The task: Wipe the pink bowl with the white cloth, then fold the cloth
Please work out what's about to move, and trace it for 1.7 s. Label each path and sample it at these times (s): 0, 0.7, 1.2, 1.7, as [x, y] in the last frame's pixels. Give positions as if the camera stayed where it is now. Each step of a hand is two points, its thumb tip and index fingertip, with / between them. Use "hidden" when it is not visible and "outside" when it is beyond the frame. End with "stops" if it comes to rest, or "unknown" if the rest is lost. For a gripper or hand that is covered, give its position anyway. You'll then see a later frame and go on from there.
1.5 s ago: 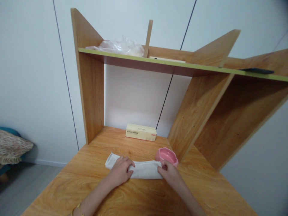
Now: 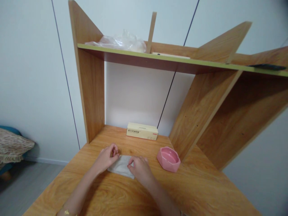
white cloth: [122, 166] [125, 168] [172, 182] [177, 182]
left hand: [118, 155]/[117, 155] [115, 161]/[117, 157] [120, 163]/[121, 163] [126, 163]/[130, 162]
right hand: [130, 166]/[129, 167] [136, 170]/[139, 174] [185, 183]/[189, 190] [135, 177]/[132, 164]

